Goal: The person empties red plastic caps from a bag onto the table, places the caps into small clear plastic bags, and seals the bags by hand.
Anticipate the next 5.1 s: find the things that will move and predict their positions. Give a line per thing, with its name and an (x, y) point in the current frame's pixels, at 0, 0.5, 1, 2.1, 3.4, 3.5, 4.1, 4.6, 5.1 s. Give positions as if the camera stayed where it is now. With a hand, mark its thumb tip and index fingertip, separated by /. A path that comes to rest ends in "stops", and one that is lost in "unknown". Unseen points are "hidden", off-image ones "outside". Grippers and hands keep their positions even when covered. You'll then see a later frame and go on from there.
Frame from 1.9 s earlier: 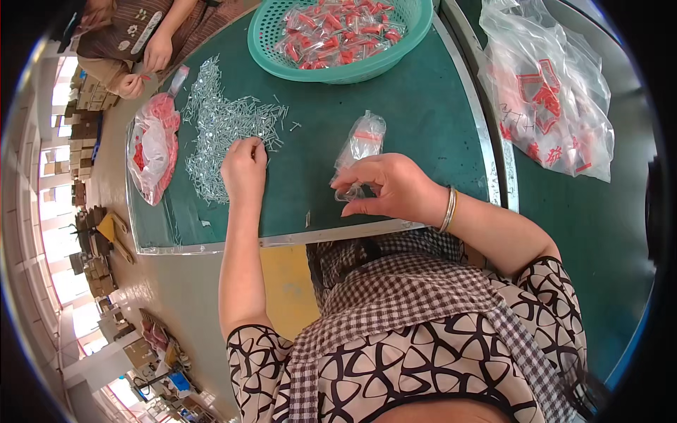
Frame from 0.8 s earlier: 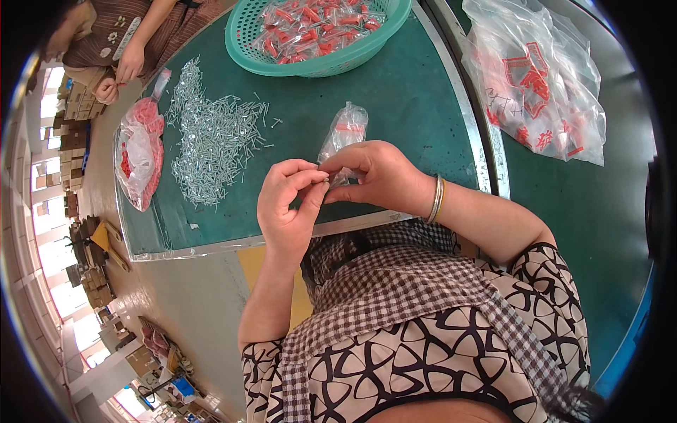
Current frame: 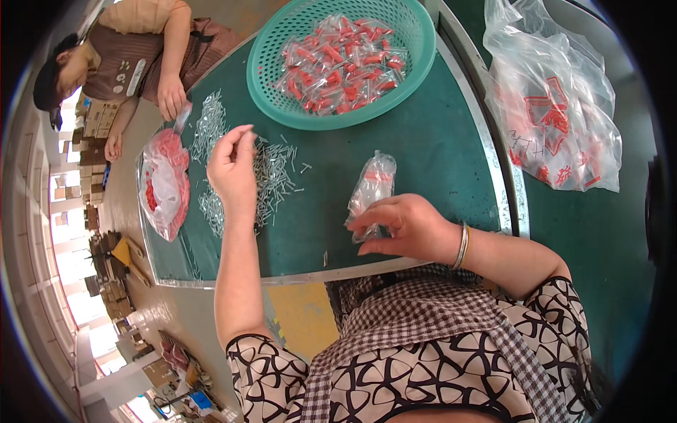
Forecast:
small clear zip bag: (365, 233) (364, 237) (381, 228) (348, 226) (369, 236) (370, 235) (373, 218) (374, 214) (374, 211)
handful of red plastic caps: hidden hidden hidden (152, 184) (324, 153) (329, 150) (318, 160) stops
left hand: (249, 134)/(249, 126) (239, 110)/(240, 105) (140, 203)/(142, 198) (163, 178)/(163, 176) (320, 160)/(314, 141) (327, 156)/(322, 139) (322, 152)/(320, 145) (333, 152)/(327, 146) (351, 221)/(361, 207)
right hand: (368, 251)/(358, 227) (369, 259)/(357, 236) (382, 249)/(372, 228) (344, 250)/(337, 221) (371, 256)/(361, 234) (371, 253)/(362, 232) (370, 239)/(363, 215) (369, 235)/(360, 209) (368, 231)/(364, 202)

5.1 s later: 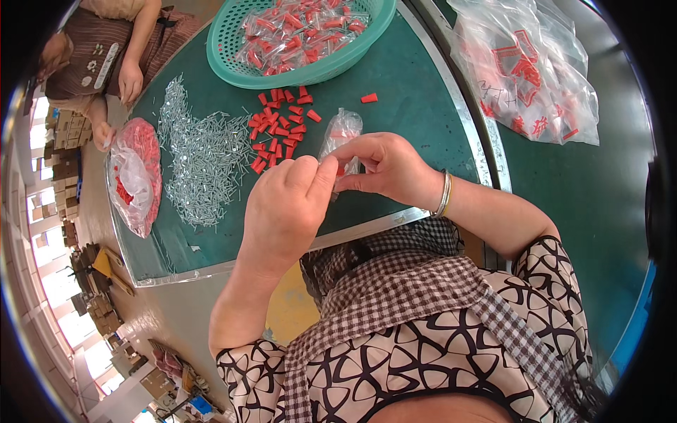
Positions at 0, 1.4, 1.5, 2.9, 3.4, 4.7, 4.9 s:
small clear zip bag: (345, 169) (341, 162) (341, 164) (337, 170) (360, 154) (478, 190) (478, 190)
left hand: (321, 180)/(330, 163) (316, 179)/(316, 173) (318, 177)/(318, 172) (323, 169)/(320, 164) (338, 142)/(339, 124) (326, 200)/(325, 196) (332, 203)/(329, 200)
right hand: (341, 191)/(334, 162) (343, 183)/(332, 139) (341, 186)/(333, 146) (344, 166)/(346, 164) (384, 89)/(325, 124) (340, 201)/(347, 200) (340, 200)/(351, 201)

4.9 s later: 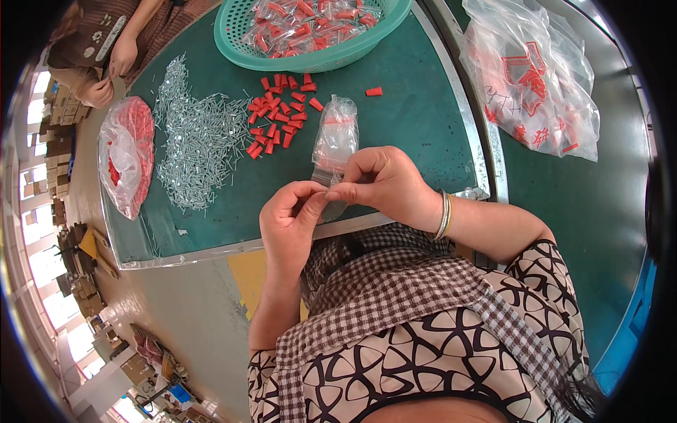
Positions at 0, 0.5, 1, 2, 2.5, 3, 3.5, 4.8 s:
small clear zip bag: (330, 201) (321, 194) (318, 169) (331, 173) (331, 176) (335, 171) (327, 173) (335, 190)
left hand: (327, 194)/(324, 191) (312, 187)/(308, 187) (332, 185)/(320, 179) (328, 183)/(325, 173) (326, 179)/(325, 174) (330, 180)/(326, 171) (319, 180)/(315, 178) (320, 181)/(325, 182)
right hand: (335, 192)/(346, 194) (334, 183)/(332, 189) (343, 184)/(336, 177) (346, 178)/(341, 169) (345, 179)/(345, 171) (350, 177)/(358, 172) (346, 189)/(333, 167) (339, 208)/(320, 174)

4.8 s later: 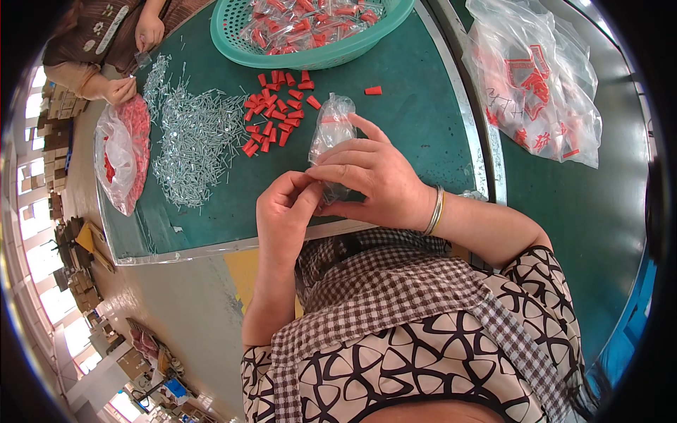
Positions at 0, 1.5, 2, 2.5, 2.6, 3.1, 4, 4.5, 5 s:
small clear zip bag: (331, 190) (336, 189) (337, 184) (334, 202) (339, 208) (345, 225) (335, 197) (335, 192) (330, 199)
red plastic cap: hidden (326, 190) (332, 185) hidden hidden hidden (340, 198) (341, 192) hidden
red plastic cap: hidden (249, 152) (249, 152) (249, 152) (249, 152) (249, 152) (256, 156) (282, 173) (325, 200)
left hand: (316, 181)/(321, 182) (309, 200)/(314, 169) (318, 199)/(325, 182) (322, 215)/(327, 203) (327, 219)/(331, 208) (339, 236)/(339, 225) (254, 166)/(249, 151) (303, 208)/(310, 190) (245, 172)/(239, 160)
right hand: (335, 209)/(316, 174) (333, 208)/(321, 175) (328, 208)/(312, 170) (337, 239)/(319, 194) (340, 243)/(321, 202) (348, 253)/(325, 222) (339, 224)/(321, 189) (335, 219)/(321, 185) (334, 223)/(317, 191)

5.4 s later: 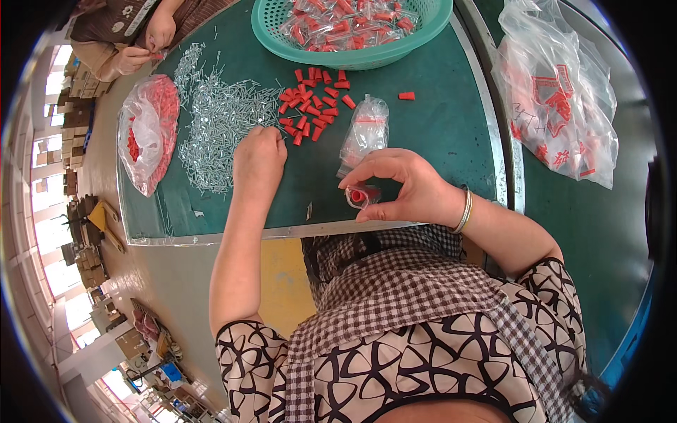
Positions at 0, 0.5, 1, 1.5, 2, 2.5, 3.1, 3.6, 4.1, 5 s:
small clear zip bag: (362, 196) (361, 197) (360, 198) (361, 188) (363, 193) (354, 179) (345, 192) (349, 183) (342, 196) (353, 175)
red plastic cap: (358, 196) (357, 197) (357, 198) (357, 186) (353, 181) (349, 175) hidden hidden hidden hidden
pinch of silver nails: hidden hidden hidden (321, 180) (358, 190) hidden hidden hidden hidden hidden
left hand: (280, 141)/(275, 139) (273, 136)/(271, 133) (282, 135)/(283, 129) (323, 176)/(320, 170) (346, 200)/(352, 190) (340, 192)/(341, 189) (338, 199)/(328, 196) (338, 186)/(333, 181) (343, 201)/(337, 180) (344, 179)/(342, 172)
right hand: (364, 222)/(349, 187) (362, 218)/(348, 189) (361, 219)/(348, 188) (360, 216)/(348, 180) (359, 217)/(348, 183) (357, 206)/(349, 166) (364, 192)/(367, 189) (361, 190)/(363, 181) (370, 185)/(364, 179) (365, 179)/(371, 171)

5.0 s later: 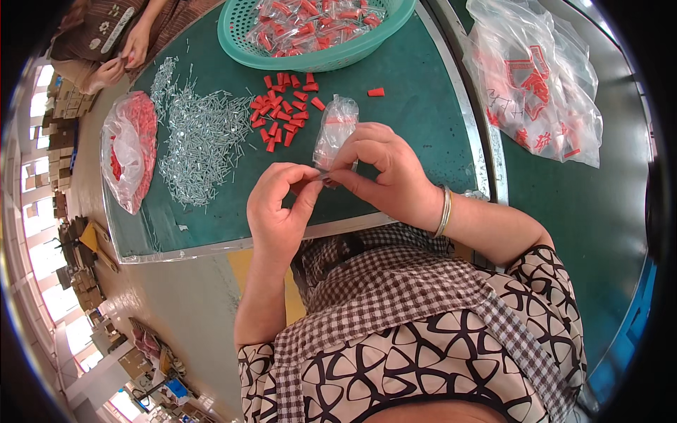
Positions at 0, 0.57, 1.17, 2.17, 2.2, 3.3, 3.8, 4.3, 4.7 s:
small clear zip bag: (326, 178) (327, 186) outside hidden hidden hidden hidden hidden hidden
stack of empty clear zip bags: (335, 129) (335, 129) (335, 129) (335, 145) (335, 145) (328, 153) (334, 146) stops
few small clear zip bags: hidden hidden hidden hidden hidden (314, 157) (310, 153) (353, 157) (366, 113)
left hand: (318, 182)/(314, 176) (317, 185)/(315, 182) (199, 70)/(193, 50) (338, 181)/(323, 156) (339, 180)/(323, 155) (285, 160)/(287, 156) (289, 156)/(289, 150) (347, 173)/(332, 152) (316, 177)/(295, 153)
right hand: (339, 180)/(343, 172) (340, 185)/(340, 178) (349, 153)/(346, 146) (356, 150)/(347, 135) (357, 148)/(348, 135) (359, 138)/(354, 137) (322, 190)/(325, 121) (351, 122)/(337, 125) (372, 97)/(376, 133)

